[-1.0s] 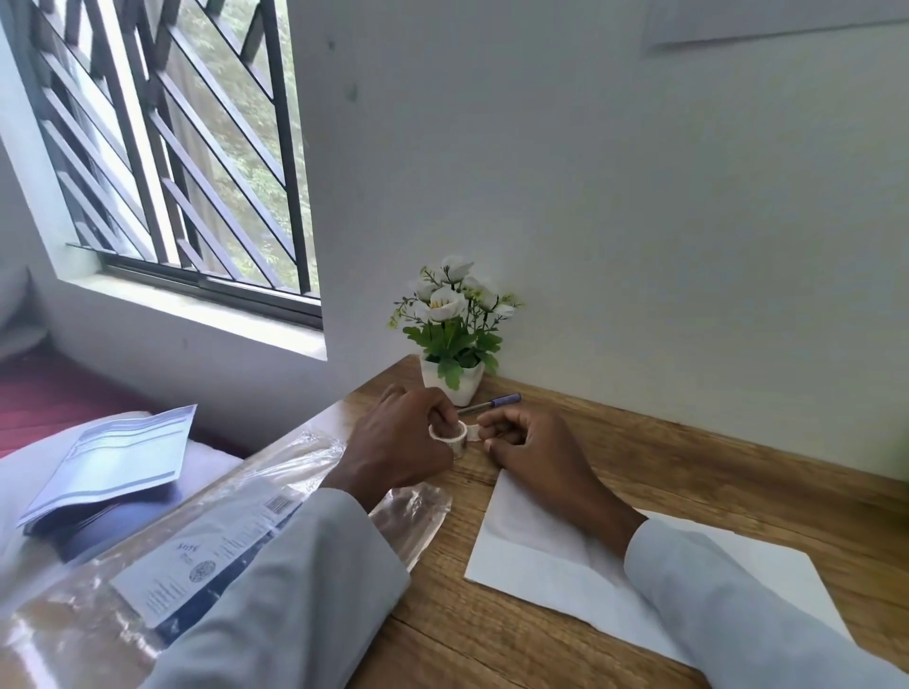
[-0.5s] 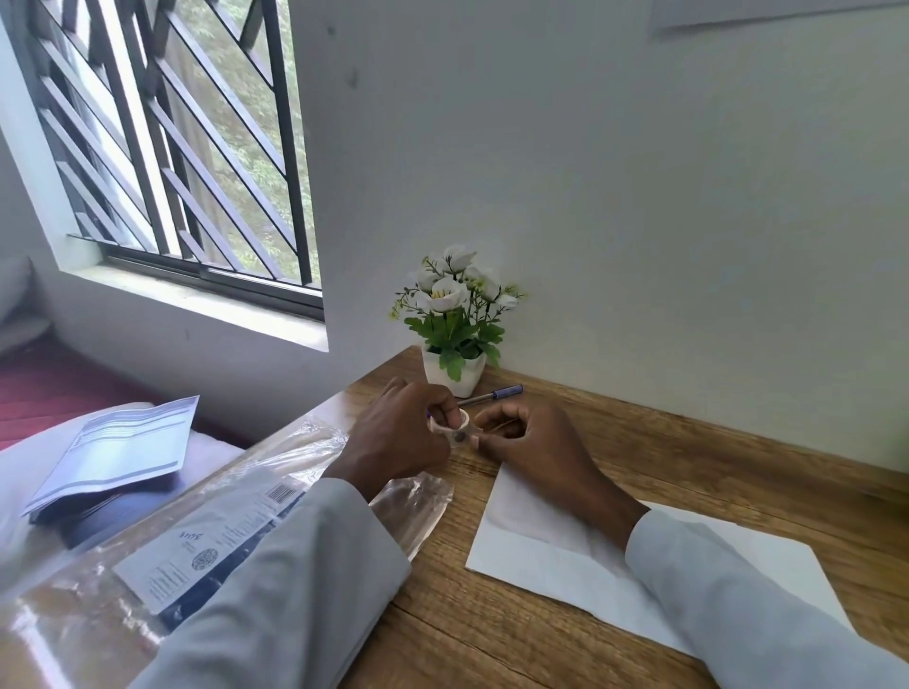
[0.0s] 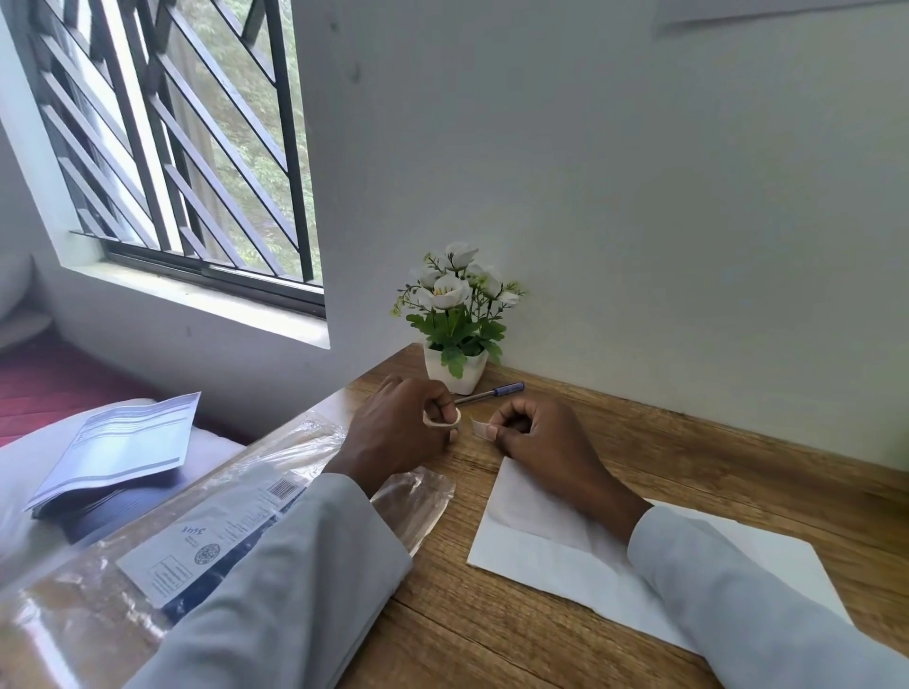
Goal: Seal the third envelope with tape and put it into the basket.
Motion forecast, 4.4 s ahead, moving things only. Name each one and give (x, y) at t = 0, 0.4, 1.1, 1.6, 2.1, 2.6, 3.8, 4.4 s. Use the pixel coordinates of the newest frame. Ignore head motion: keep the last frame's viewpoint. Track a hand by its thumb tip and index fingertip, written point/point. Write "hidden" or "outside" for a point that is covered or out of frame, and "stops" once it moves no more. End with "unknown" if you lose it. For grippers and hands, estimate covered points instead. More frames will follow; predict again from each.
teal and orange piece of tape: (483, 429) (475, 404) (600, 447) (751, 542) (818, 539) (800, 549) (808, 559) (796, 560)
left hand: (461, 434)/(452, 420) (456, 392)/(454, 396) (585, 449)/(585, 470) (730, 515)/(728, 519) (766, 531)/(770, 500) (776, 568)/(778, 528) (805, 563)/(803, 553) (795, 560)/(788, 534)
right hand: (483, 428)/(486, 430) (486, 406)/(491, 404) (660, 472)/(667, 460) (790, 552)/(785, 531) (843, 554)/(873, 549) (825, 558)/(849, 548) (784, 561)/(810, 542) (836, 564)/(790, 548)

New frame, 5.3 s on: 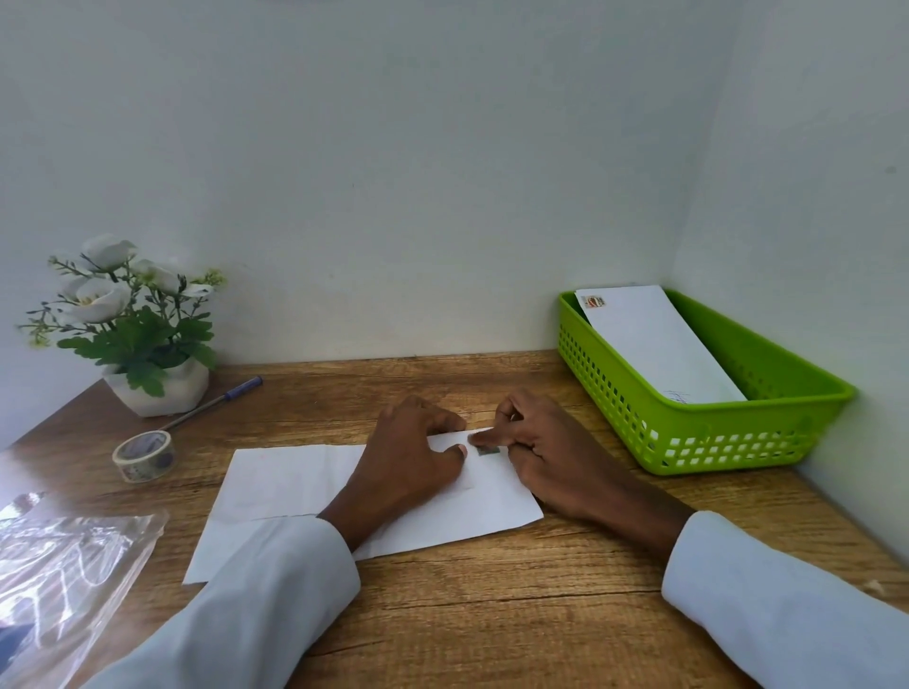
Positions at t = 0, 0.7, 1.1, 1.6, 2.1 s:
white envelope: (366, 500) (366, 500) (436, 404) (711, 182) (680, 335)
teal and orange piece of tape: (486, 446) (485, 450) (441, 248) (618, 47) (607, 265)
left hand: (463, 440)/(464, 418) (479, 442)/(447, 434) (427, 265)/(436, 294) (606, 160)/(599, 179) (617, 318)/(605, 303)
right hand: (509, 436)/(464, 432) (512, 438)/(496, 446) (486, 388)/(476, 374) (695, 180)/(704, 169) (717, 299)/(723, 298)

